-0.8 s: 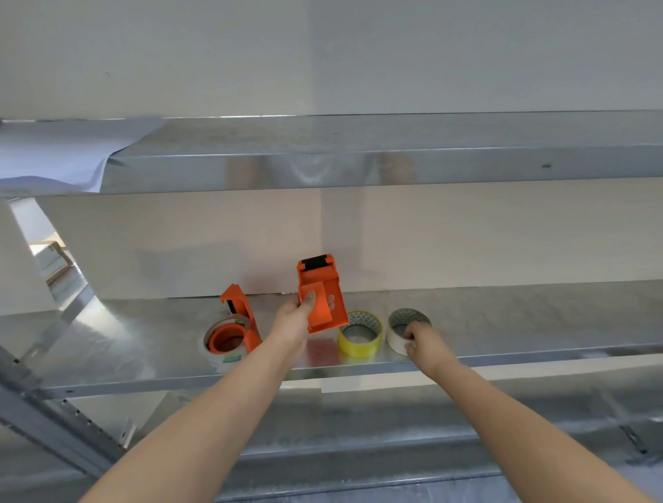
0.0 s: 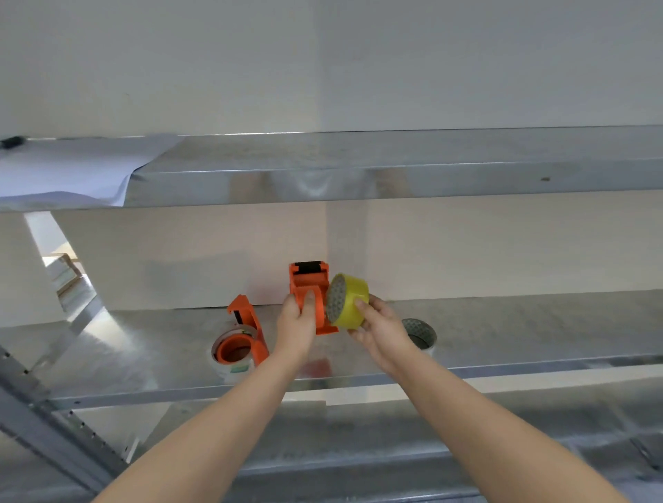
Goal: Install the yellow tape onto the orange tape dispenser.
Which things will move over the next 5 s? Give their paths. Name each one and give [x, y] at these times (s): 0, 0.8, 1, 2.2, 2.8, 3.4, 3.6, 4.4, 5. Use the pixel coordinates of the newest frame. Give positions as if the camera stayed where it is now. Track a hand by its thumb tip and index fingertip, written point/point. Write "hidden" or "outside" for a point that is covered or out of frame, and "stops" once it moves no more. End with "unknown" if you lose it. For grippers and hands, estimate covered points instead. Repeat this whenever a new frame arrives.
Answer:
orange tape dispenser: [311, 296] [287, 288] [294, 296] [280, 310] [283, 291] [270, 308] [274, 331] [269, 345] [297, 353]
yellow tape roll: [347, 301] [301, 297] [304, 295] [281, 334] [281, 297] [271, 318] [266, 344] [258, 357] [282, 358]
left hand: [308, 287]/[315, 294] [326, 305]/[307, 289] [322, 300]/[311, 283] [307, 356]/[288, 326] [303, 319]/[290, 296] [299, 335]/[275, 316] [297, 360]/[275, 346] [283, 371]/[264, 367] [297, 370]/[285, 359]
right hand: [353, 304]/[347, 297] [305, 345]/[284, 300] [318, 281]/[298, 287] [277, 276]/[284, 285] [296, 229]/[297, 238] [292, 234]/[290, 243] [300, 225]/[297, 236] [298, 295]/[295, 299] [314, 330]/[293, 337]

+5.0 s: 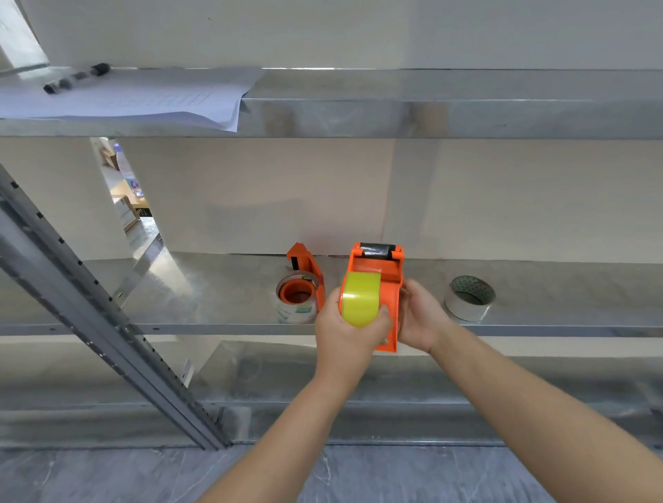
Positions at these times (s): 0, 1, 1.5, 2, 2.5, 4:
orange tape dispenser: [375, 295] [369, 283] [365, 284] [365, 284] [365, 284] hidden
thin whitish tape roll: [470, 298] [470, 298] [471, 291] [470, 299] [558, 299] outside
left hand: [387, 306]/[374, 296] [357, 301]/[348, 294] [397, 308]/[376, 301] [474, 313]/[447, 288] [561, 305]/[542, 284] outside
right hand: [385, 276]/[363, 282] [378, 278]/[372, 278] [445, 294]/[455, 277] [465, 314]/[493, 295] [541, 309]/[572, 298] outside

